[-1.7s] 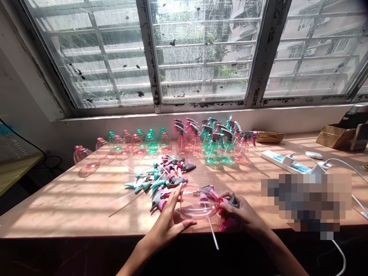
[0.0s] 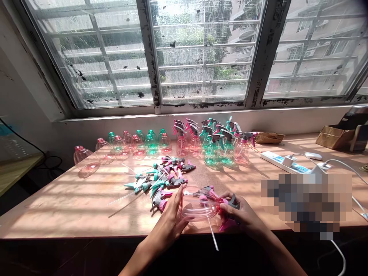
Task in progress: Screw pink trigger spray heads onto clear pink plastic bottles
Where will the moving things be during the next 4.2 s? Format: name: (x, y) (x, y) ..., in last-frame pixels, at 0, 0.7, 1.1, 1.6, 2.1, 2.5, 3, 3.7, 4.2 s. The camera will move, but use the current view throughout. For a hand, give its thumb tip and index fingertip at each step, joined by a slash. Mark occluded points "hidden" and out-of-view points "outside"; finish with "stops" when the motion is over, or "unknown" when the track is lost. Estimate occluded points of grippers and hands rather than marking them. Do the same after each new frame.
left hand: (190, 215)/(182, 185) (195, 225)/(180, 184) (190, 217)/(182, 185) (193, 222)/(181, 184) (194, 225)/(182, 185) (192, 220)/(182, 185) (191, 221)/(183, 185) (193, 224)/(182, 184) (194, 225)/(180, 183)

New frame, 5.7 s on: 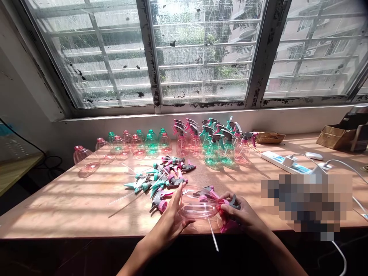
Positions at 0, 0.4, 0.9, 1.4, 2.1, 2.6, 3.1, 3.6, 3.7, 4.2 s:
left hand: (192, 218)/(181, 183) (194, 222)/(182, 184) (194, 222)/(180, 183) (194, 223)/(182, 186) (195, 223)/(183, 185) (194, 225)/(182, 185) (193, 220)/(183, 185) (194, 223)/(183, 185) stops

